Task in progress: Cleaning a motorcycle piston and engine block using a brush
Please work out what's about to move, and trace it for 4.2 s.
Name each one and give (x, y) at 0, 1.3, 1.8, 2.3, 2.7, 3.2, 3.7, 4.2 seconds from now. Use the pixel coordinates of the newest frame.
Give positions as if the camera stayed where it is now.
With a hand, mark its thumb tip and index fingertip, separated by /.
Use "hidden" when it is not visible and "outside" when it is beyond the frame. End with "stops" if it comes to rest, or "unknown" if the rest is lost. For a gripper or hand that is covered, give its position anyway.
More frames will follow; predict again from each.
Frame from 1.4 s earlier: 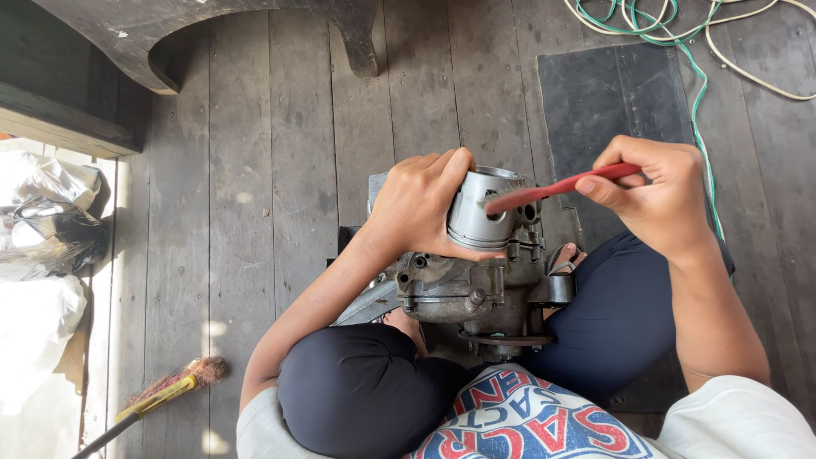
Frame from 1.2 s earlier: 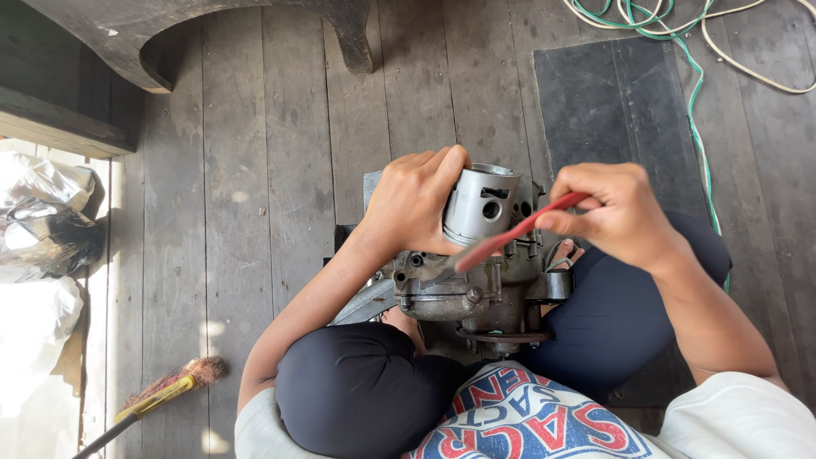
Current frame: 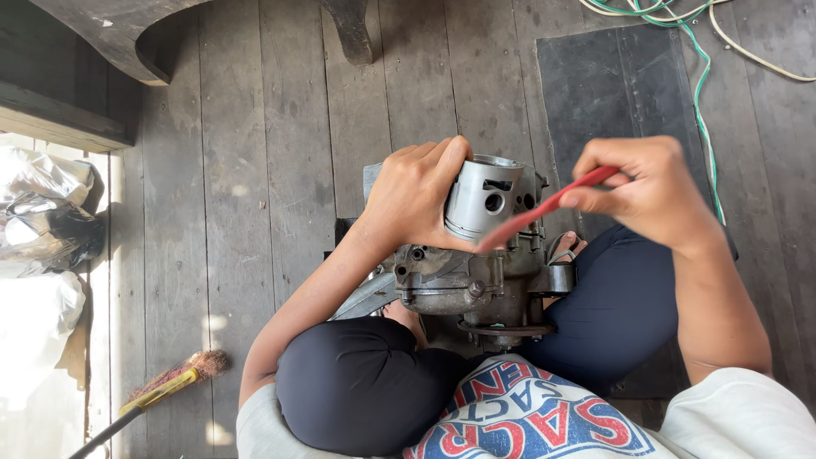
red-handled wire brush: (546, 207) (558, 176) (559, 183) (533, 223) (534, 220) (532, 216) (557, 184) (559, 179)
right hand: (561, 205)/(581, 191) (576, 173)/(602, 173) (573, 180)/(597, 175) (551, 222)/(570, 203) (552, 220)/(570, 201) (548, 213)/(568, 198) (570, 181)/(600, 179) (575, 178)/(601, 180)

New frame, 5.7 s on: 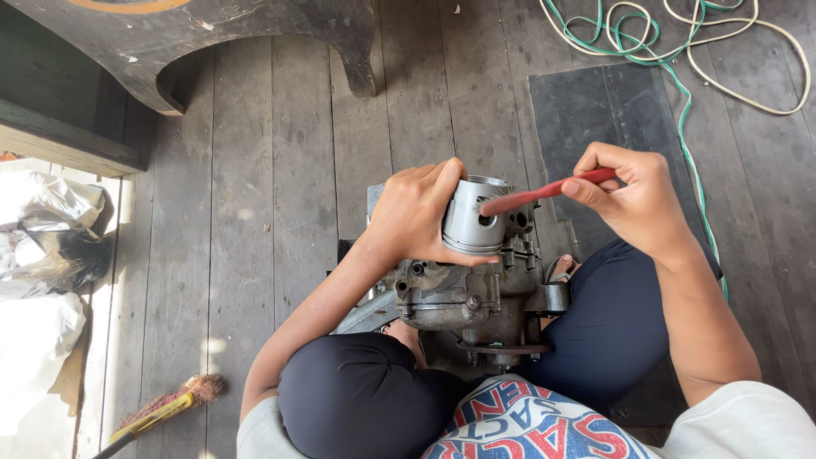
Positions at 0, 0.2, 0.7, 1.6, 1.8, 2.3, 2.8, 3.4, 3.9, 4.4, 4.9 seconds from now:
red-handled wire brush: (546, 191) (515, 236) (516, 212) (568, 203) (580, 184) (561, 206) (529, 191) (520, 239) (552, 193) (557, 202) (523, 243)
left hand: (499, 252)/(453, 190) (484, 257)/(457, 185) (492, 247)/(454, 183) (483, 260)/(463, 176) (489, 261)/(465, 155) (486, 262)/(467, 185) (479, 256)/(464, 174) (477, 249)/(465, 178) (479, 256)/(464, 175) (477, 255)/(466, 176) (473, 256)/(454, 191)
right hand: (561, 190)/(582, 195) (526, 229)/(552, 228) (525, 215)/(541, 221) (479, 258)/(537, 206) (477, 252)/(540, 201) (465, 269)/(526, 210) (559, 186)/(561, 204) (539, 232)/(548, 221) (573, 188)/(590, 182) (579, 201)/(594, 190) (543, 237)/(557, 229)

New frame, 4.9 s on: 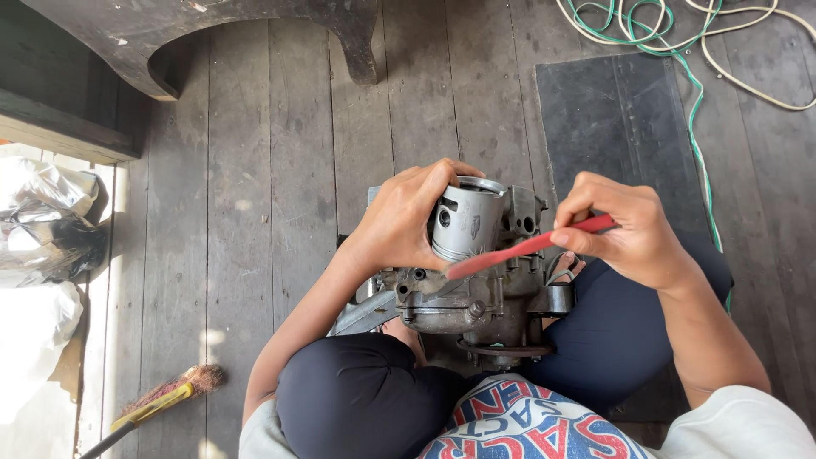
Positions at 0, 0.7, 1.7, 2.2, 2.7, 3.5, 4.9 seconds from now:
red-handled wire brush: (529, 246) (554, 210) (530, 231) (565, 190) (560, 194) (561, 194) (523, 240)
left hand: (478, 258)/(460, 190) (474, 260)/(470, 177) stops
right hand: (551, 240)/(566, 233) (576, 209)/(591, 203) (550, 224)/(561, 217) (590, 184)/(604, 182) (587, 192)/(600, 187) (588, 190)/(600, 188) (543, 236)/(557, 227)

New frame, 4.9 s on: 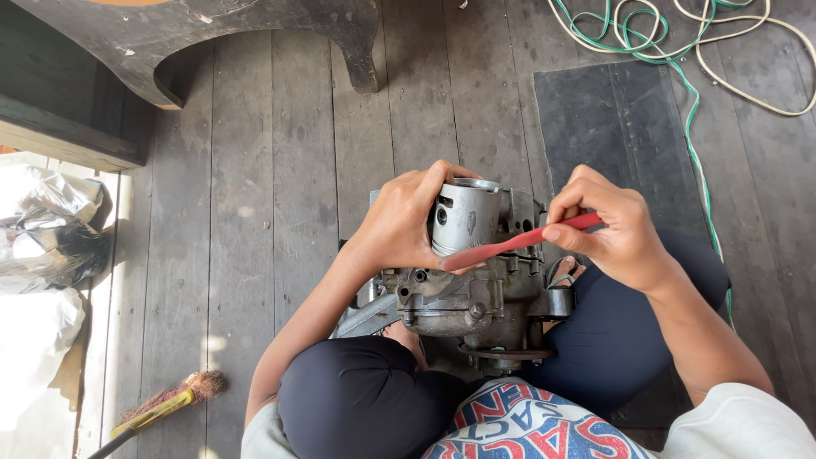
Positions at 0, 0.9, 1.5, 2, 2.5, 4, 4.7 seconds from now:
red-handled wire brush: (523, 240) (542, 215) (560, 198) (528, 236) (529, 232) stops
right hand: (542, 236)/(556, 227) (561, 215)/(576, 207) (583, 196)/(599, 193) (549, 232)/(563, 225) (549, 227)/(564, 218) stops

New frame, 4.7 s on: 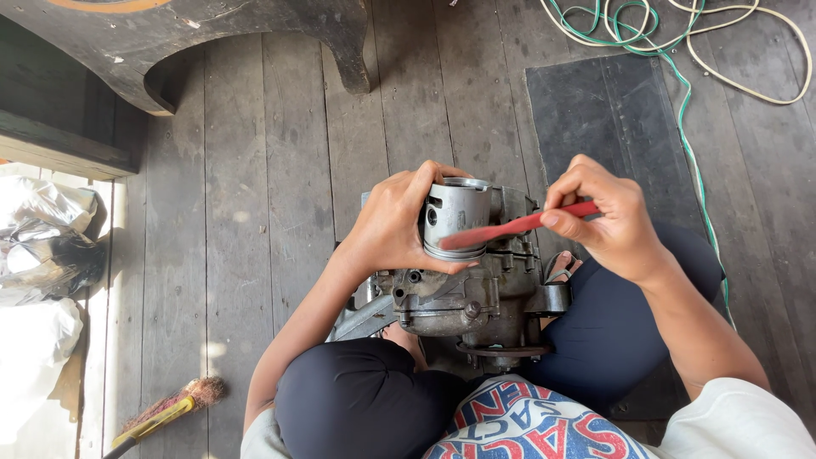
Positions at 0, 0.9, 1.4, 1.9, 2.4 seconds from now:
red-handled wire brush: (520, 224) (529, 212) (549, 191) (526, 220) (506, 243)
right hand: (540, 220)/(552, 213) (550, 209)/(563, 203) (572, 187)/(588, 185) (543, 216)/(557, 209) (528, 236)/(538, 228)

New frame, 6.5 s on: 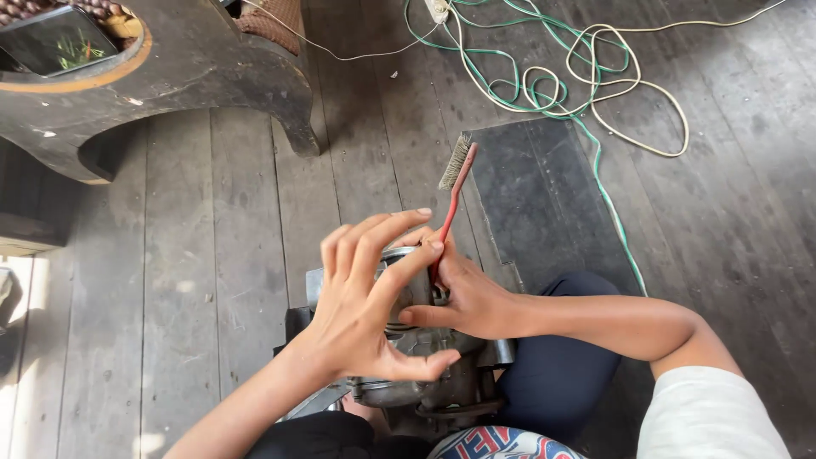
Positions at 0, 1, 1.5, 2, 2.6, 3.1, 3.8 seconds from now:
red-handled wire brush: (453, 208) (462, 232) (477, 223) (466, 276) (472, 209) (454, 267) (461, 227)
left hand: (456, 344)/(440, 245) (437, 311)/(401, 242) (441, 308)/(403, 236) (439, 315)/(390, 255) (435, 322)/(389, 251) (432, 316)/(387, 247) (435, 314)/(387, 245)
right hand: (403, 317)/(396, 256) (486, 226)/(478, 222) (489, 216)/(501, 210) (478, 250)/(487, 236) (473, 202)/(488, 193) (455, 243)/(472, 228) (464, 220)/(480, 206)

